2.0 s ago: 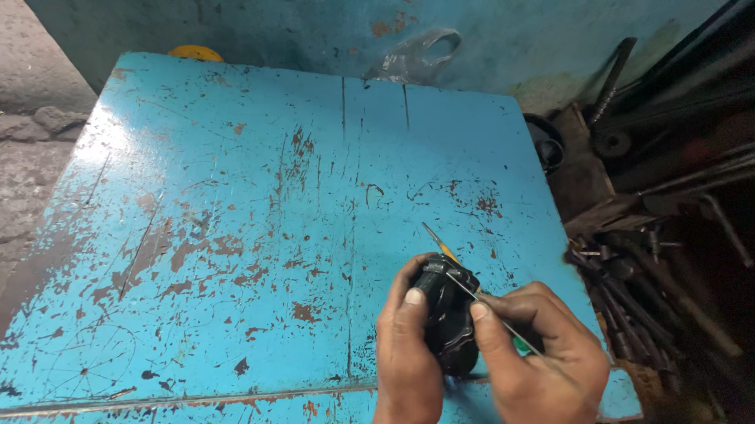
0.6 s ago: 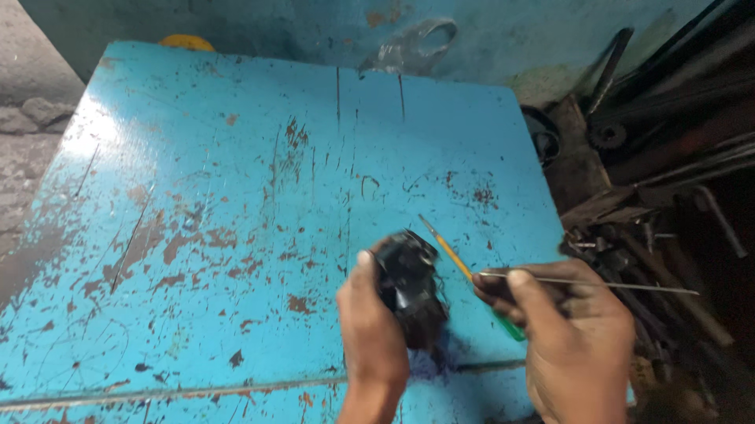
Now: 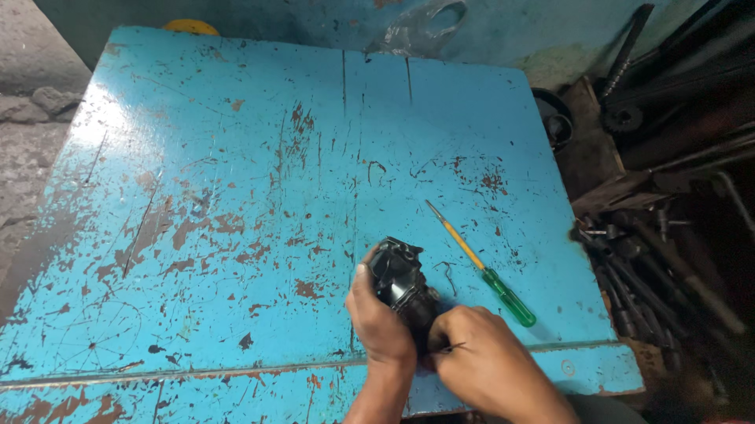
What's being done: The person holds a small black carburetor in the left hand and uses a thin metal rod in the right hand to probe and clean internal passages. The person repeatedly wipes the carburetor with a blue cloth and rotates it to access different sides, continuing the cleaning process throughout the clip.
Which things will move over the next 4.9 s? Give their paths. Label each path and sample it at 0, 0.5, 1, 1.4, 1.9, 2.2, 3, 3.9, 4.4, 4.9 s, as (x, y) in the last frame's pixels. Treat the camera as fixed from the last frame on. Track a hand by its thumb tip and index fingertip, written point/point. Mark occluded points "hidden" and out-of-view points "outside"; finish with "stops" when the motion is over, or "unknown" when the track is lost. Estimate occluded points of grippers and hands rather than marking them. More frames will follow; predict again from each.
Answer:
black carburetor: (403, 286) (442, 294) (437, 271) (438, 270) (440, 270) (440, 270) (440, 270) (438, 268) (414, 264) (384, 263)
thin metal rod: (544, 259) (562, 257) (558, 186) (515, 206) (505, 202) (510, 196) (510, 202) (497, 203) (519, 223) (464, 271)
blue cloth: (441, 338) (449, 352) (452, 343) (453, 345) (454, 343) (453, 343) (453, 343) (453, 343) (448, 336) (428, 341)
left hand: (354, 263)/(386, 238) (413, 259)/(441, 260) (462, 276)/(442, 248) (456, 277)/(445, 249) (454, 278)/(445, 250) (454, 277)/(445, 251) (453, 276)/(447, 251) (453, 277)/(448, 251) (427, 262)/(416, 238) (388, 256)/(369, 231)
right hand: (435, 353)/(436, 342) (501, 263)/(490, 254) (518, 234)/(528, 213) (481, 230)/(485, 223) (476, 234)/(477, 230) (484, 230)/(482, 223) (479, 235)/(479, 227) (472, 234)/(472, 227) (486, 263)/(489, 256) (420, 297)/(429, 294)

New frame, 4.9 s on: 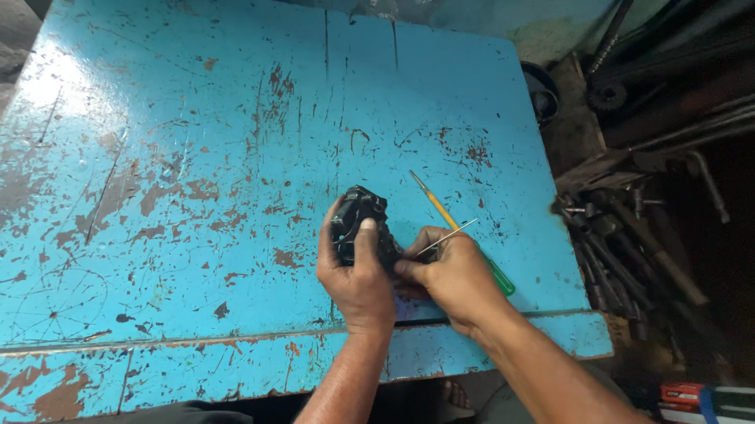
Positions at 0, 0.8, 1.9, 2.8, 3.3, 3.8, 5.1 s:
black carburetor: (362, 230) (378, 227) (266, 206) (371, 210) (432, 207) (448, 218) (469, 230)
thin metal rod: (442, 239) (470, 229) (481, 252) (500, 261) (666, 248) (616, 263) (625, 264)
blue cloth: (405, 306) (405, 294) (359, 265) (405, 261) (452, 307) hidden hidden
left hand: (366, 222)/(347, 197) (355, 215)/(359, 191) (202, 198)/(279, 166) (327, 199)/(360, 169) (487, 235)/(441, 187) (496, 244)/(442, 179) (512, 255)/(443, 198)
right hand: (398, 265)/(407, 262) (426, 237)/(428, 243) (428, 260)/(441, 272) (427, 270)/(423, 279) (571, 231)/(550, 232) (522, 232)/(519, 221) (548, 242)/(519, 226)

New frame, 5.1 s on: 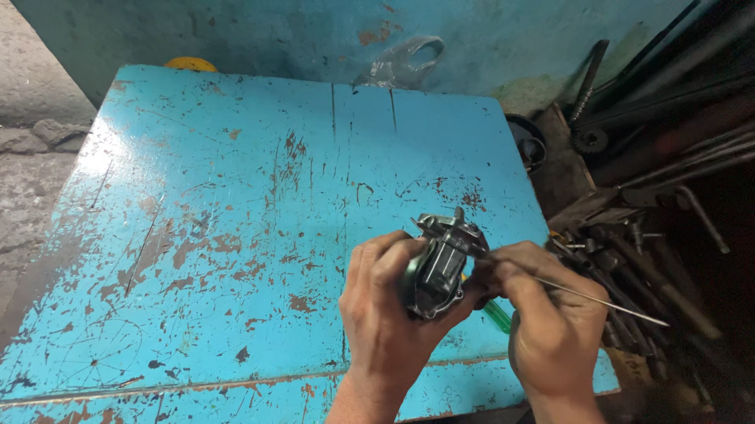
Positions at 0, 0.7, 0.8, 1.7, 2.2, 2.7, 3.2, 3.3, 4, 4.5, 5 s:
black carburetor: (439, 266) (436, 261) (435, 262) (473, 279) (472, 289) (445, 266) (404, 260) (407, 260) (401, 256) (381, 259) (390, 271)
thin metal rod: (572, 290) (576, 304) (575, 305) (558, 239) (512, 247) (509, 263) (581, 254) (567, 251) (544, 263) (520, 273) (521, 263)
blue cloth: hidden hidden hidden (359, 271) (431, 294) (429, 297) (409, 338) (411, 338) (410, 342) (401, 347) (408, 352)
left hand: (479, 286)/(413, 241) (483, 281)/(412, 230) (481, 284)/(414, 232) (456, 298)/(489, 274) (511, 340)/(438, 248) (502, 317)/(418, 215) (356, 243)/(403, 215) (355, 241)/(396, 214) (409, 277)/(395, 197) (367, 256)/(376, 203) (381, 272)/(383, 216)
right hand: (510, 273)/(485, 261) (498, 261)/(493, 243) (497, 262)/(493, 247) (550, 226)/(525, 233) (497, 239)/(478, 251) (516, 247)/(483, 238) (530, 244)/(497, 248) (520, 251)/(488, 252) (470, 265)/(471, 256) (456, 288)/(451, 287) (442, 276)/(441, 274)

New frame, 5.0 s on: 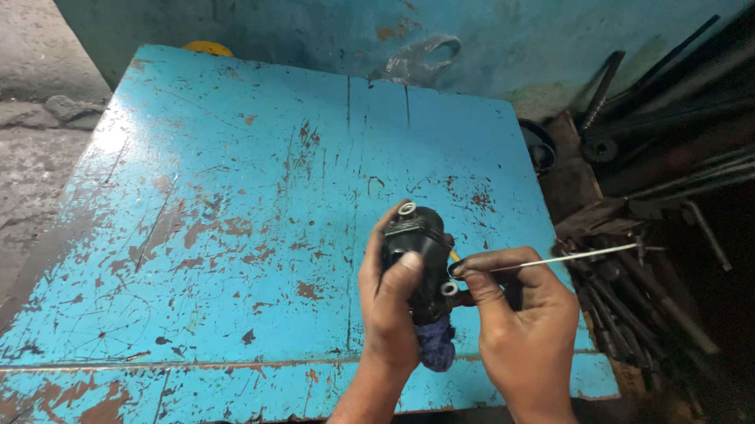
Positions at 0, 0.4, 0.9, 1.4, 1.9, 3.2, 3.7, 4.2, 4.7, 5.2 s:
black carburetor: (418, 261) (418, 261) (418, 252) (412, 257) (411, 252) (341, 229) (331, 249) (318, 237) (353, 234) (382, 235)
thin metal rod: (550, 260) (540, 264) (532, 272) (530, 270) (543, 273) (521, 324) (439, 359) (505, 290) (503, 280) (524, 269)
blue cloth: (434, 342) (434, 340) (436, 331) (434, 335) (434, 330) (390, 286) (371, 295) (375, 286) (398, 284) (424, 283)
left hand: (413, 261)/(411, 208) (369, 236)/(409, 210) (379, 226)/(411, 208) (378, 227)/(406, 215) (354, 228)/(392, 205) (286, 232)/(338, 199) (279, 238)/(347, 215) (266, 235)/(315, 198) (293, 233)/(351, 215) (337, 225)/(354, 197)
right hand: (468, 269)/(467, 267) (466, 275)/(467, 269) (464, 273)/(462, 267) (464, 276)/(462, 272) (474, 270)/(473, 263) (454, 294)/(453, 286) (390, 321)/(394, 312) (455, 286)/(442, 280) (448, 283)/(438, 274) (473, 269)/(466, 263)

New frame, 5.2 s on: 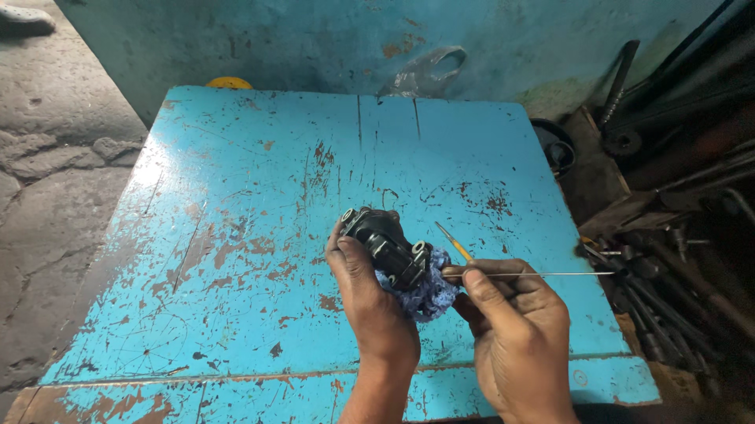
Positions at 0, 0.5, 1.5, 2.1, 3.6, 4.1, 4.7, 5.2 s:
black carburetor: (385, 249) (383, 253) (391, 255) (382, 250) (414, 258) (415, 261) (392, 265) (405, 265)
thin metal rod: (527, 274) (536, 286) (521, 279) (539, 269) (496, 264) (512, 247) (427, 294) hidden
blue cloth: (427, 292) (427, 311) (431, 314) (438, 299) (456, 324) (459, 308) (414, 314) (432, 316)
left hand: (339, 241)/(357, 214) (342, 239)/(349, 213) (347, 239)/(363, 217) (339, 232)/(349, 213) (386, 229)/(393, 219) (376, 230)/(395, 227) (314, 258)/(366, 228) (358, 234)/(377, 237)
right hand: (476, 276)/(470, 271) (469, 283)/(476, 274) (507, 280)/(502, 269) (459, 289)/(453, 277) (470, 307)/(465, 295) (463, 278)/(464, 269) (436, 296)/(430, 278) (444, 298)/(443, 286)

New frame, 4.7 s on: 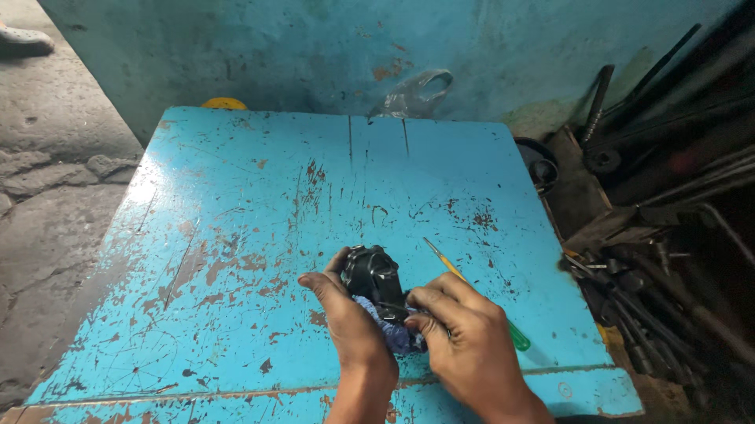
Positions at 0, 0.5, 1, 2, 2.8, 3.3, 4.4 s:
black carburetor: (375, 283) (386, 283) (360, 275) (372, 274) (375, 280) (383, 283) (366, 284)
thin metal rod: (407, 311) hidden hidden (492, 276) (493, 248) (506, 278) (484, 350)
blue cloth: (395, 331) (413, 333) (405, 329) (433, 322) (403, 330) (408, 339) (389, 335)
left hand: (299, 277)/(350, 247) (341, 254)/(360, 257) (368, 256)/(333, 240) (360, 250)/(337, 240) (325, 263)/(342, 252) (325, 266)/(345, 247) (319, 260)/(329, 244)
right hand: (416, 313)/(410, 295) (425, 315)/(424, 303) (408, 325)/(412, 304) (456, 299)/(456, 297) (493, 284)/(473, 255) (480, 297)/(488, 274) (441, 338)/(429, 330)

